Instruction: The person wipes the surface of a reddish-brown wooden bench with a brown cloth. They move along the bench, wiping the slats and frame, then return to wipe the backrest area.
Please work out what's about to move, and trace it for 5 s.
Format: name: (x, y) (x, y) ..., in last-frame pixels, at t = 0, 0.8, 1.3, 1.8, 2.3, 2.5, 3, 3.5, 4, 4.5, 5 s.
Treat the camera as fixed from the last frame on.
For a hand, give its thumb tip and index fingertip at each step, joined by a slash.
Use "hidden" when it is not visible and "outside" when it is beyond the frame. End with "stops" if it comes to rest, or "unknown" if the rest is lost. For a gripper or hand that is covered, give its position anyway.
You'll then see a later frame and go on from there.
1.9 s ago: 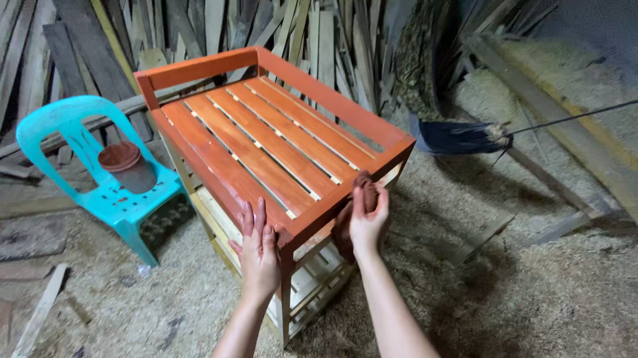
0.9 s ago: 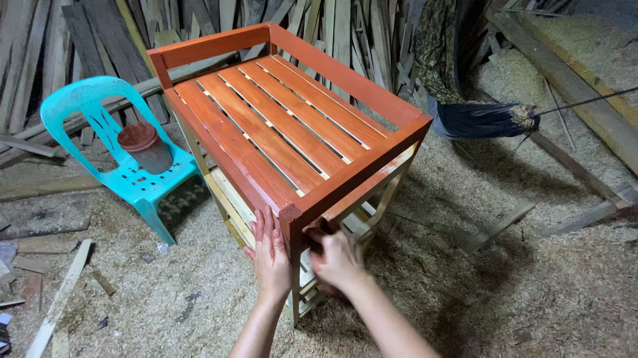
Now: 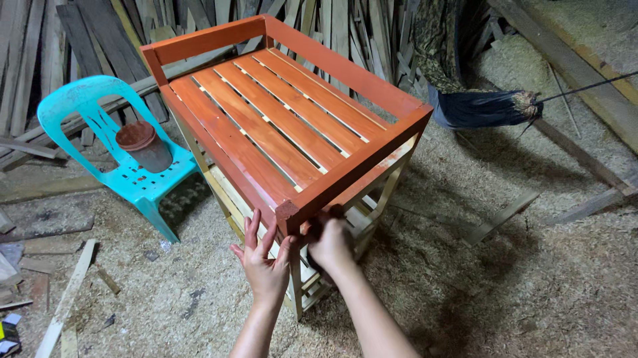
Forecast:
brown cloth: (319, 231) (319, 237) (358, 252) (378, 215) (395, 250) (422, 193) (401, 208) (444, 154) (449, 150) (456, 148) (468, 133)
left hand: (294, 239)/(278, 221) (296, 244)/(283, 228) (314, 245)/(301, 230) (346, 235)/(332, 221) (381, 227)/(366, 213) (382, 224)/(366, 212) (414, 231)/(423, 209) (399, 197)/(404, 178) (422, 189)/(415, 172) (462, 189)/(453, 156) (503, 187)/(491, 150)
right hand: (310, 232)/(313, 220) (318, 243)/(315, 222) (361, 225)/(363, 217) (380, 216)/(376, 219) (394, 239)/(389, 219) (424, 209)/(428, 194) (395, 211)/(388, 205) (447, 163)/(449, 160) (456, 162)/(462, 161) (463, 155)/(462, 155) (463, 135)/(469, 127)

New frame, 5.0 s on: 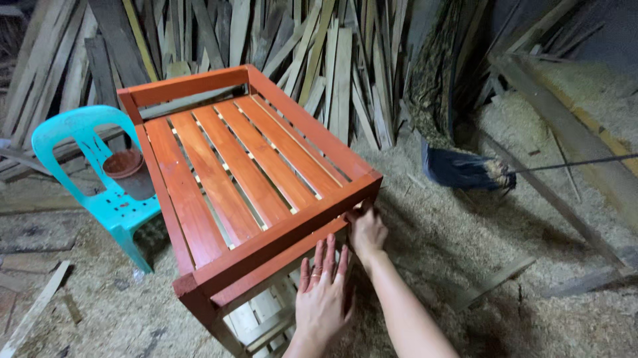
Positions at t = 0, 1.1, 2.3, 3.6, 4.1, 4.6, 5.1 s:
brown cloth: (359, 212) (373, 232) (368, 217) (337, 240) (284, 276) (336, 302) (359, 284)
left hand: (352, 293)/(341, 246) (360, 284)/(347, 241) (348, 270)/(335, 238) (329, 280)/(323, 253) (286, 303)/(285, 279) (312, 294)/(304, 278) (329, 252)/(337, 248)
right hand: (352, 214)/(361, 205) (374, 215)/(367, 212) (362, 209)/(365, 204) (331, 230)/(335, 236) (293, 276)/(283, 284) (331, 268)/(322, 264) (348, 281)/(349, 253)

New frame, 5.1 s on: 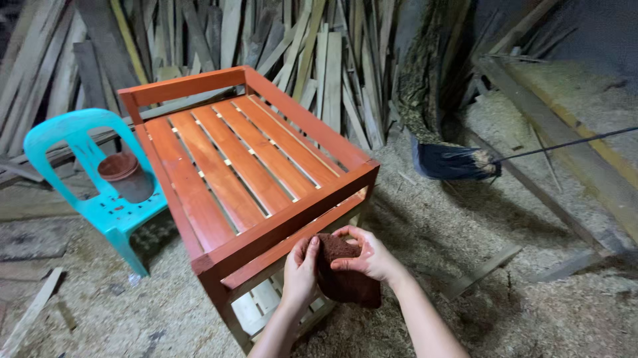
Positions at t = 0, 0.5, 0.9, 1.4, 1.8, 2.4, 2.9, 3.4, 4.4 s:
brown cloth: (345, 271) (358, 257) (392, 258) (373, 241) (376, 240) (383, 242) (384, 228) (377, 220) (365, 209)
left hand: (314, 241)/(323, 237) (319, 227)/(319, 233) (389, 243)/(376, 221) (365, 214)/(366, 210) (354, 216)/(366, 221) (372, 219)/(365, 219) (372, 197)/(389, 201) (361, 198)/(364, 198) (368, 200)/(355, 195)
right hand: (334, 267)/(334, 241) (387, 238)/(387, 245) (380, 228)/(376, 232) (376, 214)/(373, 217) (401, 209)/(394, 210) (385, 217)/(386, 208) (393, 219)/(384, 194) (379, 211)/(372, 200) (367, 198)/(365, 202)

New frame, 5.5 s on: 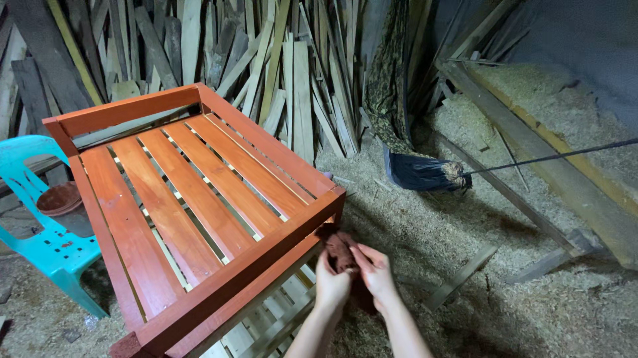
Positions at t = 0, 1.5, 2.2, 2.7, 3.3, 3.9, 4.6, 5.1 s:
brown cloth: (341, 255) (341, 253) (347, 236) (346, 241) (387, 275) (344, 254) (371, 260) (330, 319)
left hand: (355, 266)/(334, 242) (351, 260)/(339, 243) (353, 229)/(347, 219) (357, 246)/(355, 234) (392, 273)/(387, 250) (349, 251)/(342, 232) (374, 262)/(354, 229) (310, 298)/(313, 306)
right hand: (355, 252)/(352, 247) (354, 250)/(352, 244) (350, 229)/(352, 223) (361, 249)/(363, 250) (394, 277)/(393, 267) (352, 252)/(353, 239) (380, 262)/(380, 257) (339, 295)/(340, 299)

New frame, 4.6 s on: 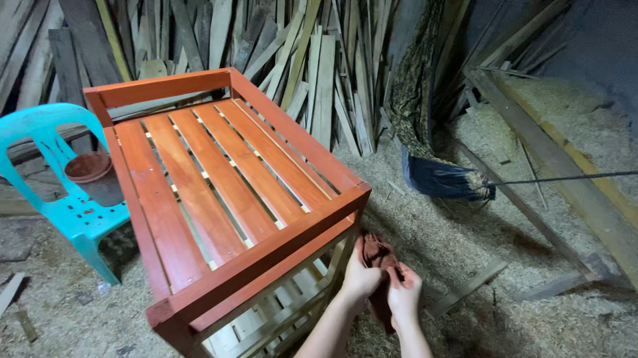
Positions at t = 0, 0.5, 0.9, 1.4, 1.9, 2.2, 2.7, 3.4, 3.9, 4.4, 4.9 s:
brown cloth: (380, 265) (332, 321) (276, 356) outside outside (290, 349) (290, 337) (281, 325) (207, 330) (238, 313) outside
left hand: (384, 267)/(366, 231) (314, 296)/(316, 305) (259, 347)/(254, 342) outside outside/(260, 317) outside/(291, 332) (266, 323)/(273, 314) (221, 343)/(220, 336) (158, 352)/(159, 326) outside/(155, 324) outside/(157, 322)
right hand: (388, 267)/(389, 262) (344, 297)/(345, 302) (291, 334)/(289, 337) (282, 342)/(275, 321) (302, 331)/(294, 327) (294, 314)/(296, 311) (311, 320)/(305, 303) (287, 321)/(288, 302) (218, 322)/(217, 313) (233, 301)/(259, 282) (158, 356)/(166, 338)

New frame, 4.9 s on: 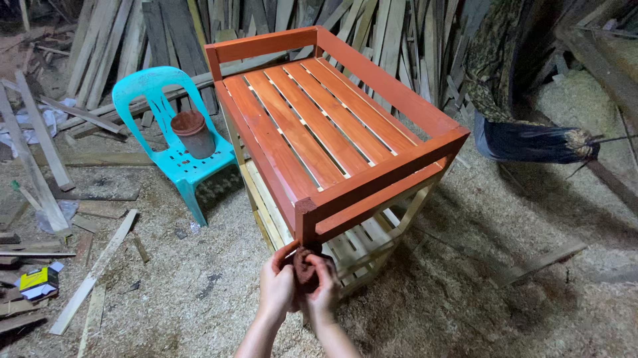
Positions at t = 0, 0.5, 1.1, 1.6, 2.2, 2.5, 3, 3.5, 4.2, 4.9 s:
brown cloth: (306, 272) (312, 258) (308, 260) (317, 261) (331, 267) (363, 233) (387, 216) (411, 200) (419, 199) (415, 209)
left hand: (290, 270)/(297, 243) (283, 265)/(292, 238) (274, 269)/(280, 247) (282, 267)/(282, 243) (292, 263)/(286, 256) (319, 267)/(319, 254) (340, 261)/(342, 241) (353, 250)/(357, 230) (361, 234)/(365, 206) (384, 234)/(384, 203)
right hand: (300, 270)/(307, 256) (304, 260)/(316, 249) (300, 256)/(309, 251) (311, 253)/(322, 244) (334, 269)/(340, 254) (356, 235)/(371, 231) (380, 209)/(404, 204) (438, 192)/(426, 184) (418, 189)/(430, 184) (421, 194)/(426, 191)

